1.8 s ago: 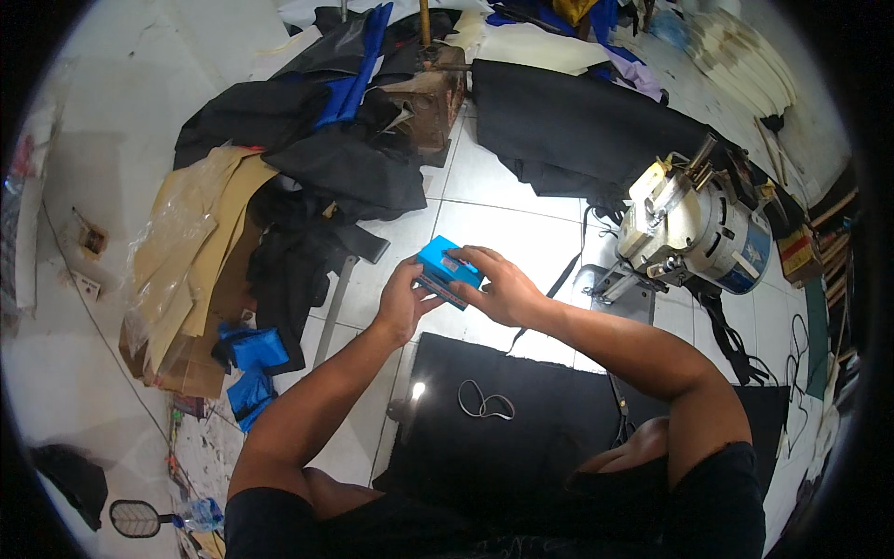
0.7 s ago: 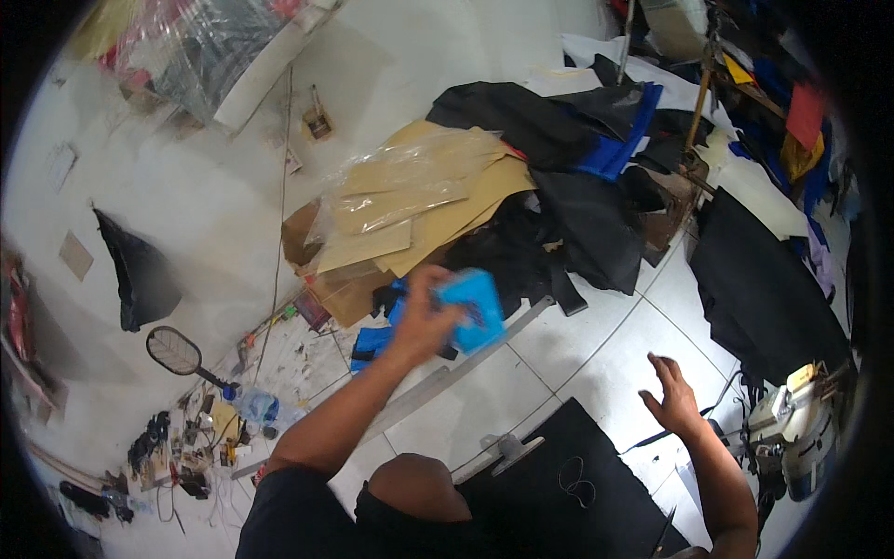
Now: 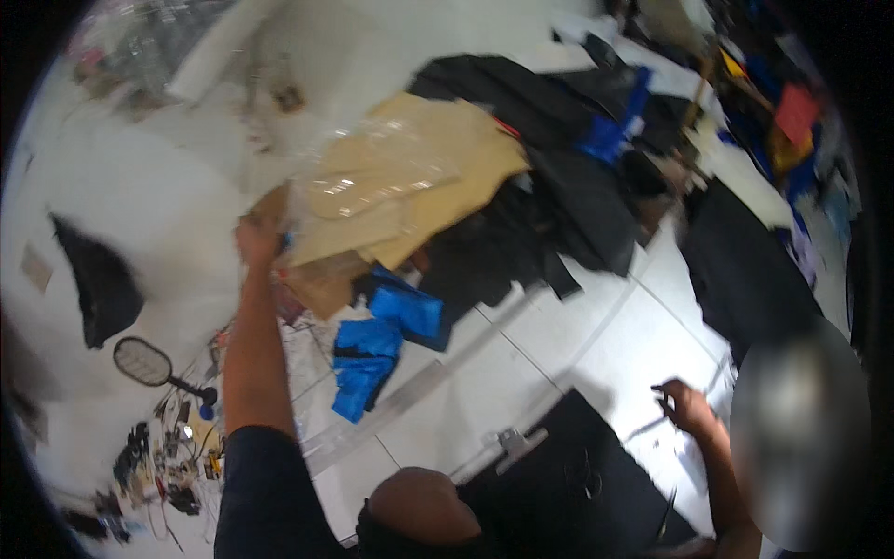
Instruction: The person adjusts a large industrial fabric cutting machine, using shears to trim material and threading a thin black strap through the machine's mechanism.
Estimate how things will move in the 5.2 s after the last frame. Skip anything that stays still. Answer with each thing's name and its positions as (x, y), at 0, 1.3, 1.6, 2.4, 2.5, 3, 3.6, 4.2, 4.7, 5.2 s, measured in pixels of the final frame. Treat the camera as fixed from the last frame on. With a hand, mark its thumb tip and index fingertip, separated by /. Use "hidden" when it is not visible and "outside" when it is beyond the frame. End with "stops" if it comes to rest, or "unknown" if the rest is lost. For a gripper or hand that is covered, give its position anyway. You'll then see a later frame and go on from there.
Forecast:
thin sharpening belt loop: hidden (582, 463) (595, 463) (732, 428) (733, 426) (735, 425) (735, 426) (735, 427) (735, 432) (730, 424)
left hand: (273, 219)/(252, 221) (569, 447)/(570, 438) (579, 440)/(578, 435) (730, 410)/(725, 406) (730, 407)/(726, 403) (724, 412)/(725, 411) (729, 408)/(728, 407) (728, 403)/(728, 406) (733, 417)/(732, 414) (726, 406)/(726, 409)
right hand: (660, 403)/(659, 389) (761, 453)/(776, 438) (758, 449)/(774, 436) (727, 433)/(722, 434) (728, 429)/(723, 432) (729, 429)/(726, 427) (729, 433)/(727, 433) (730, 434)/(729, 434) (727, 443)/(725, 442) (731, 424)/(726, 417)

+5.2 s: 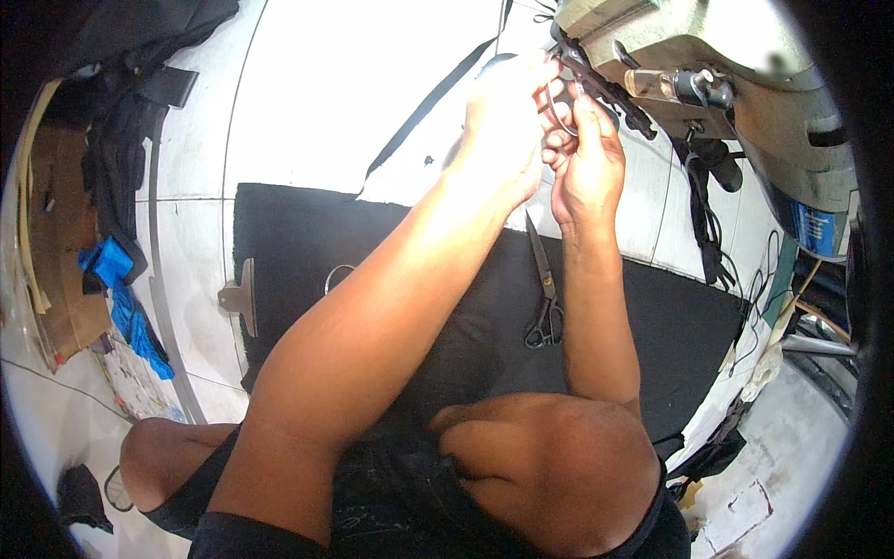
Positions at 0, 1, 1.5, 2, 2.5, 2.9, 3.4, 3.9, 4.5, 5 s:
thin sharpening belt loop: (563, 105) (561, 104) (566, 105) (585, 105) (563, 106) (560, 105) (560, 95) (566, 109) (574, 110) (575, 107)
left hand: (545, 67)/(550, 73) (540, 66)/(556, 69) (545, 64)/(562, 75) (551, 65)/(560, 62) (546, 66)/(559, 76) (538, 61)/(554, 69) (539, 78)/(560, 67) (541, 68)/(558, 65) (551, 73)/(558, 65) (572, 80)/(565, 59)
right hand: (586, 100)/(566, 88) (582, 108)/(564, 89) (587, 99)/(563, 86) (614, 132)/(602, 117) (584, 101)/(562, 91) (585, 90)/(567, 88) (582, 93)/(572, 84) (594, 112)/(580, 87) (592, 112)/(578, 101) (596, 120)/(589, 116)

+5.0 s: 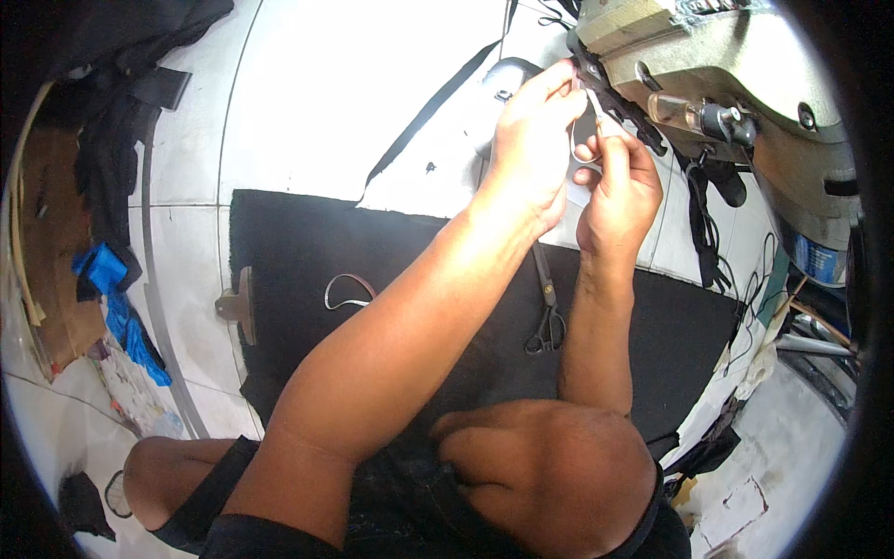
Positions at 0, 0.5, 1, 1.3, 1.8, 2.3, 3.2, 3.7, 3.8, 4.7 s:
fabric cutting machine: (740, 115) (740, 115) (740, 115) (740, 115) (733, 98) (741, 85) (709, 76) (704, 69) (707, 65) (715, 86)
thin sharpening belt loop: (585, 119) (594, 120) (592, 119) (595, 118) (595, 109) (586, 90) (552, 45) stops
left hand: (588, 94)/(578, 69) (574, 90)/(573, 76) (585, 96)/(579, 77) (601, 110)/(595, 104) (612, 119)/(606, 119) (559, 118)/(586, 120) (468, 111)/(477, 106) (306, 108)/(307, 92) (250, 125)/(250, 110) (208, 156)/(206, 134)
right hand: (607, 133)/(600, 129) (598, 125)/(598, 116) (611, 131)/(600, 118) (618, 147)/(603, 144) (705, 189)/(753, 182) (672, 161)/(698, 146) (683, 162)/(706, 159) (671, 155)/(704, 155) (674, 154)/(710, 150) (693, 164)/(707, 160)

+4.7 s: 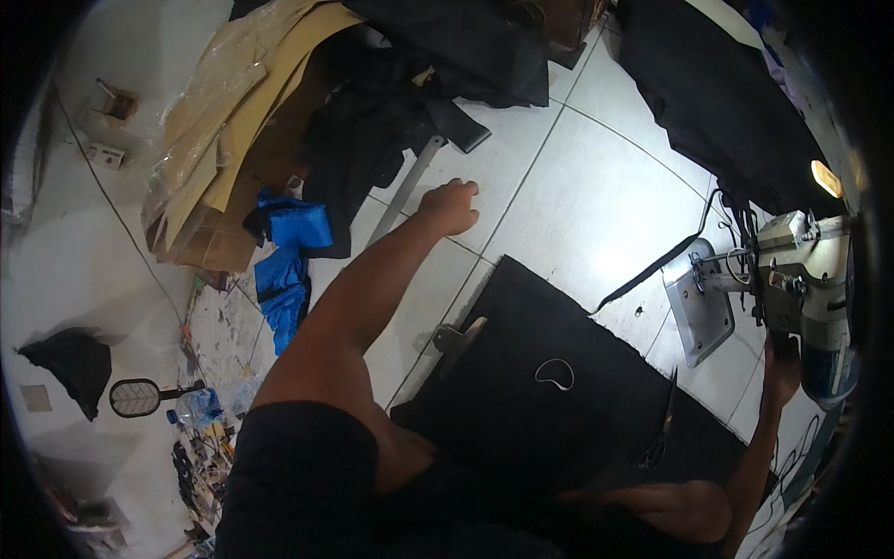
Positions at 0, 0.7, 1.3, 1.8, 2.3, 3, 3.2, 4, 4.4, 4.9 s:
left hand: (471, 214)/(471, 194) (307, 263)/(304, 252) (285, 273)/(276, 275) (277, 272)/(276, 270) (283, 278)/(280, 269) (573, 285)/(574, 248) (731, 269)/(718, 269) (747, 289)/(744, 291) (744, 288)/(743, 287) (744, 291)/(746, 281)
right hand: (776, 338)/(785, 335) (775, 342)/(789, 332) (764, 331)/(783, 333) (765, 326)/(784, 328) (765, 332)/(786, 328) (758, 322)/(773, 310) (756, 320)/(768, 312) (770, 336)/(787, 324) stops

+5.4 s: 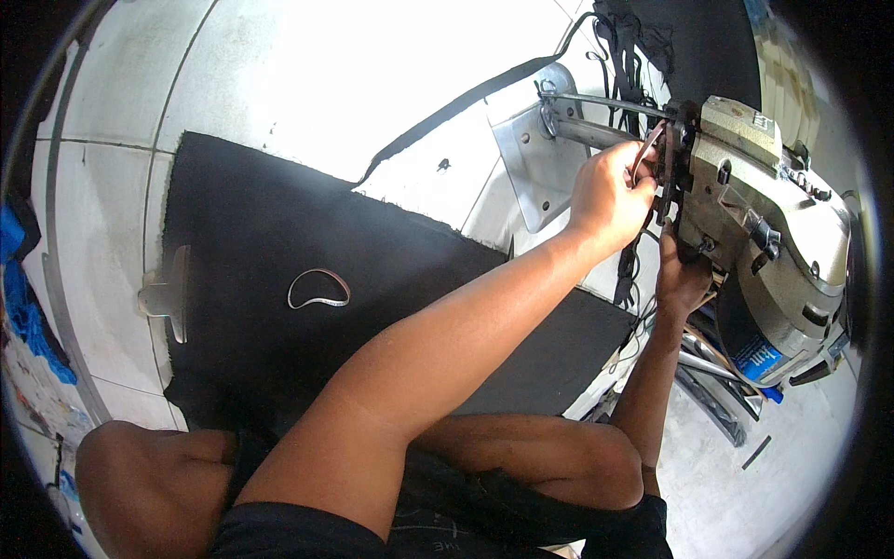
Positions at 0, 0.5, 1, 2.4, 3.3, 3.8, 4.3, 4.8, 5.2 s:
fabric cutting machine: (751, 219) (750, 217) (738, 213) (739, 205) (728, 192) (728, 186) (718, 180) (715, 167) (721, 66)
left hand: (650, 183)/(649, 165) (653, 182)/(654, 164) (651, 191)/(648, 169) (646, 224)/(645, 197) (645, 156)/(642, 160) (645, 173)/(641, 176) (609, 131)/(592, 130) (569, 97)/(537, 95) (604, 189)/(600, 54)
right hand: (662, 227)/(691, 222) (662, 224)/(692, 220) (656, 224)/(684, 218) (648, 213)/(685, 210) (635, 219)/(677, 212) (638, 217)/(681, 214) (652, 233)/(678, 225) (660, 201)/(639, 222) (627, 90)/(598, 70)

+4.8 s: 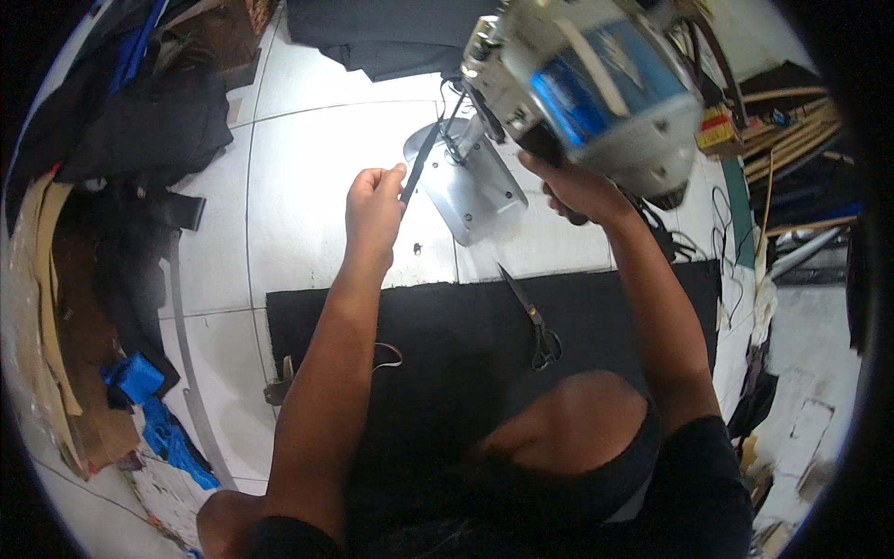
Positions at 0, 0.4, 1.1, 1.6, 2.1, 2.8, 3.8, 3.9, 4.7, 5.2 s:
fabric cutting machine: (566, 91) (487, 60) (382, 13) (282, 40) (380, 43) stops
thin sharpening belt loop: (386, 356) (386, 356) (386, 356) (386, 356) (386, 356) (386, 356) (386, 356) (386, 356) (386, 356) (389, 303)
black-handled shears: (534, 316) (534, 316) (534, 316) (534, 316) (476, 270) (431, 201) (464, 238) (489, 245) (540, 262) (546, 261)
left hand: (407, 169)/(404, 178) (438, 195)/(399, 136) (294, 131)/(278, 119) (225, 144)/(221, 141) (359, 150)/(357, 149) (365, 126)/(360, 131) (297, 153)/(293, 151) (273, 157)/(270, 156) (362, 340)/(348, 320) (389, 300)/(380, 300)
right hand: (526, 159)/(546, 183) (430, 134)/(424, 135) (488, 327)/(498, 310) (541, 365)/(551, 344) (483, 318)/(489, 311) (435, 251)/(443, 255) (469, 283)/(482, 270) (488, 289)/(503, 276) (548, 307)/(557, 291) (413, 305)/(409, 288)

